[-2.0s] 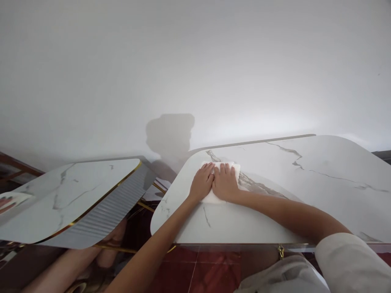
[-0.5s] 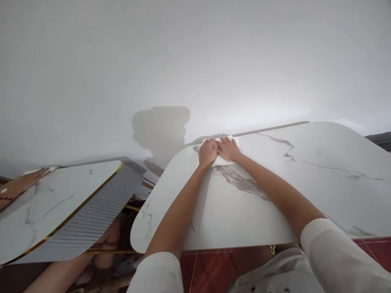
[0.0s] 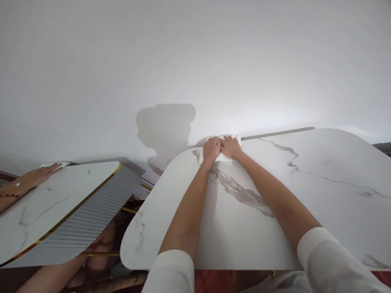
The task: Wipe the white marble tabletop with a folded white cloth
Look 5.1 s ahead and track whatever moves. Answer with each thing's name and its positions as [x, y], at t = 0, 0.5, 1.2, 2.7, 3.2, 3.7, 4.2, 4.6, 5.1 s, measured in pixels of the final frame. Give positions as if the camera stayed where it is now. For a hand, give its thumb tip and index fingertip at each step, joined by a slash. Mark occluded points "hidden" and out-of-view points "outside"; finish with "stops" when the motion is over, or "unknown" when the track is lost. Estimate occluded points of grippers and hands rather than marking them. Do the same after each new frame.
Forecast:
folded white cloth: [222, 148] [232, 148] [229, 178] [235, 164] [235, 147] [250, 147] [249, 168] [242, 203] [265, 233]
left hand: [219, 141]/[222, 138] [227, 142]/[230, 138] [222, 169]/[226, 160] [231, 157]/[232, 150] [232, 140]/[233, 137] [247, 140]/[247, 136] [244, 160]/[245, 151] [235, 192]/[237, 176] [256, 215]/[256, 191]
right hand: [222, 144]/[220, 140] [230, 145]/[229, 138] [227, 176]/[226, 163] [234, 162]/[229, 153] [235, 144]/[231, 138] [250, 143]/[245, 136] [247, 165]/[244, 154] [241, 201]/[235, 183] [264, 228]/[250, 203]

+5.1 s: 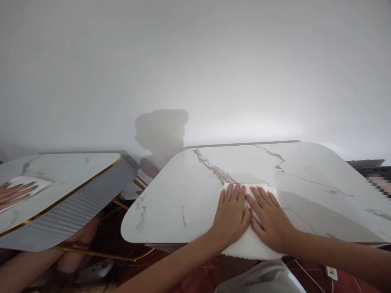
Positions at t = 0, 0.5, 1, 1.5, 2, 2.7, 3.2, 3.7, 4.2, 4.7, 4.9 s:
folded white cloth: [251, 221] [250, 172] [246, 151] [256, 150] [259, 160] [255, 208] [276, 215] [264, 166] [257, 151] [265, 149] [268, 154]
left hand: [244, 206]/[247, 186] [245, 162]/[248, 156] [242, 144]/[244, 142] [254, 143]/[253, 141] [254, 153]/[254, 149] [250, 197]/[252, 182] [270, 204]/[271, 186] [260, 160]/[263, 153] [255, 146]/[256, 142] [264, 144]/[265, 141] [266, 148]/[267, 143]
right hand: [250, 216]/[241, 195] [250, 169]/[246, 157] [247, 145]/[246, 140] [258, 144]/[257, 139] [259, 154]/[258, 147] [255, 201]/[253, 183] [278, 207]/[271, 186] [266, 161]/[263, 152] [259, 146]/[257, 140] [268, 145]/[266, 139] [271, 149]/[269, 142]

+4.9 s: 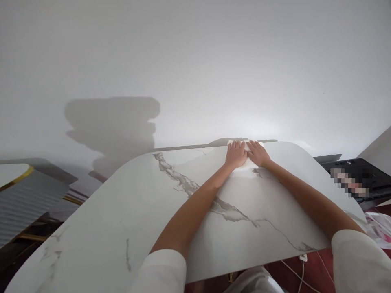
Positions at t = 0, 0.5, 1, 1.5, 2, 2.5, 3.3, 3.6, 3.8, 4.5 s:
folded white cloth: [246, 155] [251, 180] [252, 227] [269, 205] [251, 160] [244, 151] [257, 156] [261, 164] [264, 177] [281, 219]
left hand: [244, 150]/[244, 144] [248, 174]/[248, 162] [246, 215]/[246, 193] [264, 198]/[264, 180] [248, 155]/[251, 150] [243, 145]/[244, 142] [256, 151]/[257, 145] [259, 159]/[260, 151] [262, 171]/[262, 160] [279, 210]/[276, 189]
right hand: [249, 151]/[247, 143] [253, 175]/[250, 162] [253, 217]/[247, 194] [271, 199]/[264, 181] [253, 155]/[250, 146] [248, 145]/[244, 139] [261, 151]/[257, 144] [264, 159]/[260, 150] [267, 171]/[263, 160] [285, 210]/[275, 190]

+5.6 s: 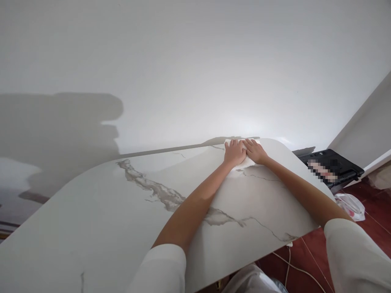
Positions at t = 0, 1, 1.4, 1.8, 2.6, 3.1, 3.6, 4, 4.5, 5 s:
folded white cloth: [244, 154] [251, 155] [261, 175] [271, 203] [276, 176] [256, 153] [257, 146] [267, 152] [283, 176] [297, 203]
left hand: [242, 148]/[243, 143] [251, 149]/[250, 143] [260, 169]/[258, 159] [268, 196]/[265, 179] [277, 171]/[273, 160] [257, 147]/[255, 143] [257, 140]/[255, 137] [266, 147]/[264, 141] [284, 170]/[280, 159] [295, 196]/[290, 177]
right hand: [247, 148]/[243, 141] [254, 149]/[249, 142] [262, 169]/[257, 158] [271, 195]/[264, 178] [278, 169]/[270, 159] [259, 147]/[252, 140] [259, 141]/[253, 135] [267, 147]/[262, 140] [285, 170]/[277, 159] [296, 195]/[288, 176]

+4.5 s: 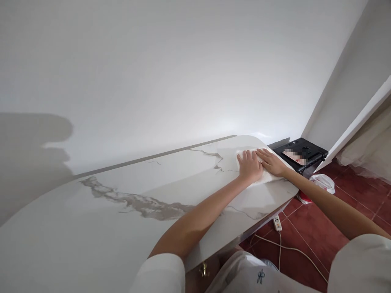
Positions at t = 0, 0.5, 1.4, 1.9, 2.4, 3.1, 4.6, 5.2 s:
folded white cloth: [258, 167] [270, 187] [260, 151] [236, 145] [184, 159] [73, 195] outside [70, 211]
left hand: [258, 161]/[254, 152] [268, 181]/[263, 167] [260, 146]/[258, 139] [235, 141]/[235, 135] [180, 156]/[184, 148] [62, 191]/[82, 175] outside/[33, 257] [58, 203]/[76, 187]
right hand: [259, 161]/[252, 152] [270, 181]/[262, 166] [263, 145]/[256, 139] [238, 140]/[234, 134] [185, 153]/[185, 145] [63, 191]/[81, 174] outside/[23, 265] [54, 211]/[72, 189]

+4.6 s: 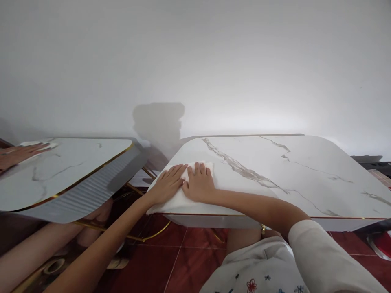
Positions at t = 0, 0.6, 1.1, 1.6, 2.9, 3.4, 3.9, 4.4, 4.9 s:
folded white cloth: [183, 188] [198, 152] [204, 144] [212, 147] [216, 190] [217, 164] [218, 150] [220, 144] [232, 143]
left hand: [181, 179]/[188, 166] [195, 146]/[200, 141] [202, 139]/[205, 135] [209, 142]/[214, 137] [211, 181]/[214, 168] [213, 157]/[218, 150] [214, 145]/[218, 139] [218, 139]/[221, 134] [229, 138]/[232, 134]
right hand: [184, 181]/[190, 166] [196, 148]/[201, 141] [204, 140]/[206, 135] [211, 144]/[214, 137] [215, 186]/[216, 170] [216, 161]/[218, 150] [217, 147]/[218, 139] [221, 140]/[221, 134] [232, 140]/[232, 134]

